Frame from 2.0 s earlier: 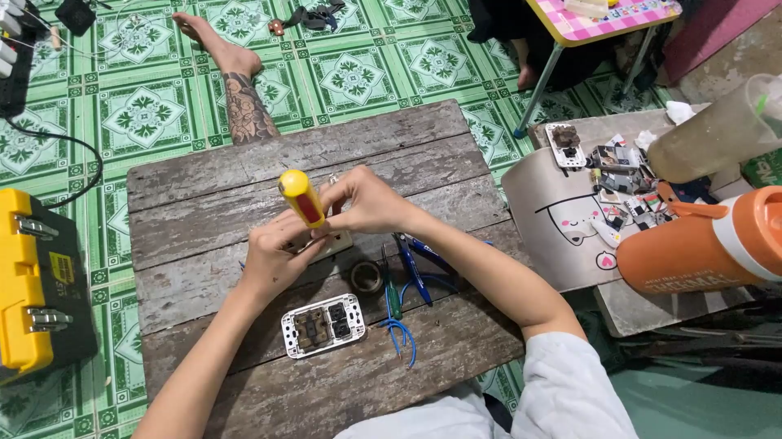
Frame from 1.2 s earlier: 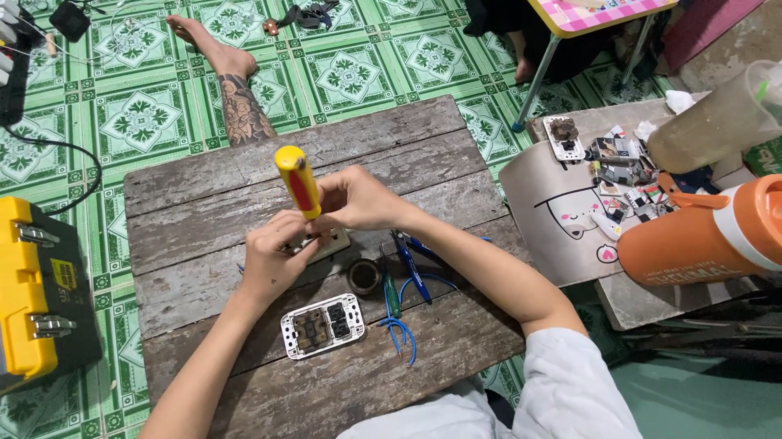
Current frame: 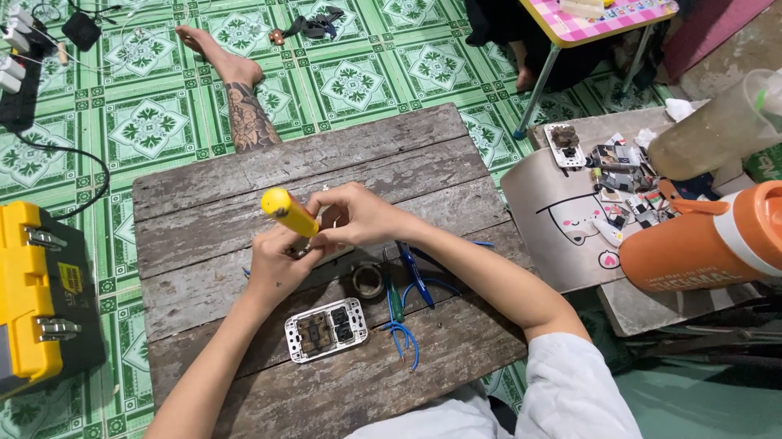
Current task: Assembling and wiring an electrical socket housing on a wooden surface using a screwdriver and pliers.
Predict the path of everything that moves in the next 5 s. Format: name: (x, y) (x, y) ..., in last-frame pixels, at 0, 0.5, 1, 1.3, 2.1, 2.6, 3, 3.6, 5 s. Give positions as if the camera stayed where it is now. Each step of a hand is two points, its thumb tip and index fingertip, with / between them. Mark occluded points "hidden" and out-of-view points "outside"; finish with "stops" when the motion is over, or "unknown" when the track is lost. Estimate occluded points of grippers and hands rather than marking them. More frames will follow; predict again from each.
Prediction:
yellow and red screwdriver: (297, 217) (314, 200) (322, 205) (316, 205) (307, 201) (300, 224) (299, 230) (312, 201) (314, 201)
left hand: (328, 236)/(316, 246) (328, 236)/(323, 237) (330, 236)/(323, 233) (326, 236)/(321, 235) (324, 235)/(323, 234) (322, 242)/(317, 242) (325, 236)/(305, 254) (325, 231)/(324, 231) (328, 235)/(326, 233)
right hand: (314, 240)/(308, 229) (319, 234)/(316, 230) (319, 236)/(319, 223) (318, 236)/(314, 228) (315, 234)/(317, 222) (316, 241)/(312, 236) (314, 246)/(300, 227) (320, 226)/(315, 222) (315, 225)/(301, 209)

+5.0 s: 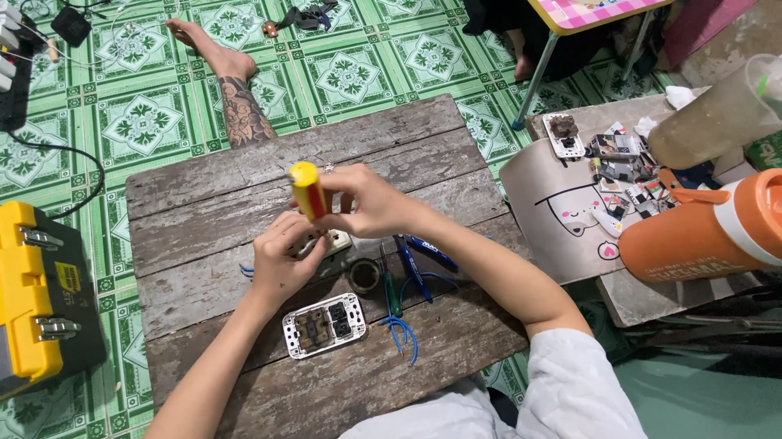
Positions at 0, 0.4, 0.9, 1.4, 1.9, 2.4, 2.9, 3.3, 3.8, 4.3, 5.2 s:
yellow and red screwdriver: (310, 198) (292, 210) (306, 202) (308, 212) (316, 202) (309, 215) (384, 143) (454, 235) (445, 229) stops
left hand: (325, 231)/(323, 230) (322, 229)/(323, 232) (324, 231)/(322, 231) (328, 230)/(329, 235) (327, 231)/(324, 236) (329, 231)/(329, 238) (345, 260)/(316, 206) (341, 247)/(316, 219) (324, 239)/(315, 211) (335, 261)/(328, 257) (326, 239)/(328, 235)
right hand: (311, 222)/(297, 205) (293, 234)/(287, 208) (307, 227)/(301, 207) (300, 231)/(302, 205) (307, 218)/(314, 208) (306, 239)/(316, 219) (351, 185)/(349, 157) (421, 221)/(428, 218) (417, 225)/(425, 216) stops

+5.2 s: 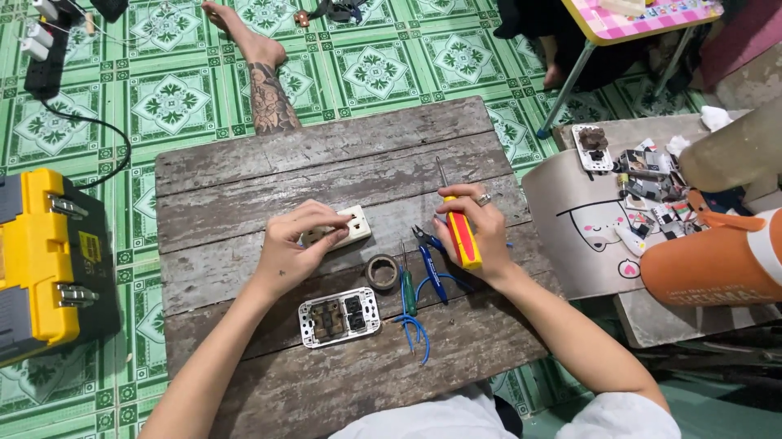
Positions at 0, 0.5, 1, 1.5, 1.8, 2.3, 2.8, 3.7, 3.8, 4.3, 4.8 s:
yellow and red screwdriver: (458, 228) (458, 232) (638, 62) (654, 31) (711, 51) (513, 136) (485, 183) (458, 236) (440, 250) (418, 245) (416, 240)
left hand: (346, 230)/(349, 226) (335, 217)/(340, 219) (244, 175)/(246, 177) (256, 184)/(247, 178) (256, 182)/(251, 177) (220, 173)/(232, 179) (135, 192)/(135, 195) (312, 267)/(304, 224) (313, 262)/(305, 219) (301, 236)/(301, 212) (299, 224)/(298, 221)
right hand: (433, 222)/(439, 214) (432, 220)/(439, 212) (610, 44)/(622, 38) (611, 29)/(636, 10) (664, 34)/(698, 19) (495, 132)/(497, 127) (465, 179)/(468, 174) (429, 237)/(422, 217) (418, 253)/(404, 235) (406, 252)/(397, 246) (408, 253)/(396, 244)

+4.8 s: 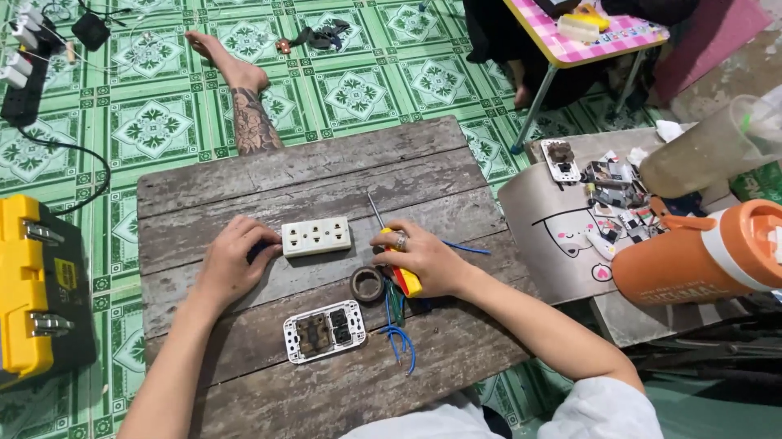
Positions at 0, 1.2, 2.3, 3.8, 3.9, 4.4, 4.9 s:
yellow and red screwdriver: (395, 256) (579, 132) (427, 216) (428, 223) stops
left hand: (279, 245)/(278, 242) (267, 239)/(271, 231) (262, 232)/(262, 233) (256, 249)/(265, 242) (254, 250)/(265, 239) (259, 236)/(261, 236) (257, 242)/(265, 236)
right hand: (388, 269)/(375, 260) (550, 120)/(561, 114) (410, 230)/(408, 221) stops

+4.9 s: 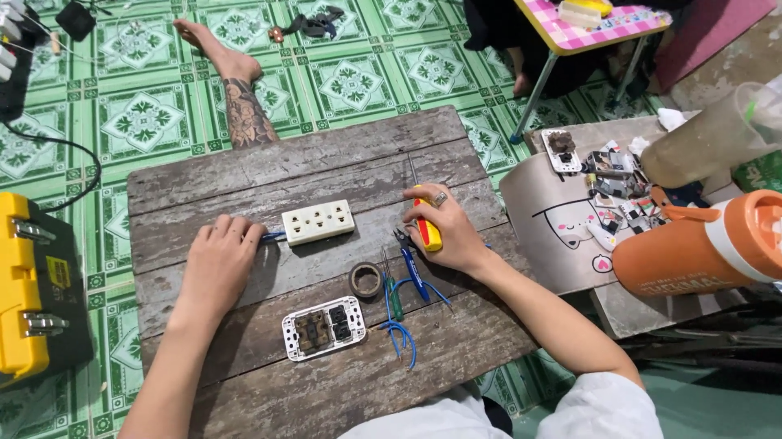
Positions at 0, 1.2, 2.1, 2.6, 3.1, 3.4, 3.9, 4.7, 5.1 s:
yellow and red screwdriver: (425, 219) (424, 221) (423, 226) (412, 240) (407, 246) (408, 246) (402, 254) (393, 256) (393, 257)
left hand: (248, 238)/(256, 232) (259, 223)/(255, 230) (249, 231)/(254, 232) (246, 233)/(255, 228) (242, 236)/(253, 231) (244, 245)/(253, 233) (255, 246)/(249, 244) (249, 227)/(254, 228) (256, 230)/(262, 230)
right hand: (409, 229)/(407, 222) (409, 232)/(405, 225) (407, 235)/(402, 228) (392, 270)/(386, 244) (389, 276)/(382, 251) (389, 275)/(380, 252) (393, 302)/(373, 257) (387, 292)/(379, 258) (388, 292)/(379, 259)

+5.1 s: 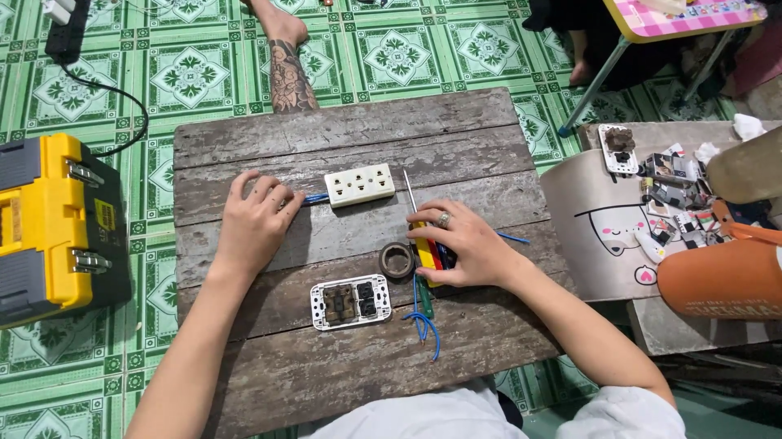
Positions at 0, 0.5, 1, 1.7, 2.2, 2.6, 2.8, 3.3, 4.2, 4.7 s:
cream triple socket with blue wires: (359, 185) (356, 181) (351, 179) (354, 176) (334, 186) (354, 191) (340, 191) (346, 185) (463, 226) (455, 240)
white open socket faceplate: (351, 302) (351, 302) (351, 302) (351, 302) (351, 302) (351, 302) (351, 302) (351, 302) (359, 279) (342, 254)
left hand: (292, 195)/(298, 195) (282, 181)/(285, 187) (272, 174)/(277, 183) (281, 189)/(289, 171) (276, 207)/(275, 203) (281, 202)/(280, 199) (281, 195)/(281, 191) (278, 192)/(279, 184) (366, 303)/(363, 232) (358, 274)/(348, 231)
right hand: (415, 272)/(409, 238) (414, 273)/(408, 237) (414, 273)/(410, 240) (530, 338)/(494, 331) (325, 208)/(318, 191) (317, 208)/(315, 196) (320, 200)/(321, 198) (317, 193)/(317, 193) (431, 225)/(432, 224) (428, 237)/(429, 239)

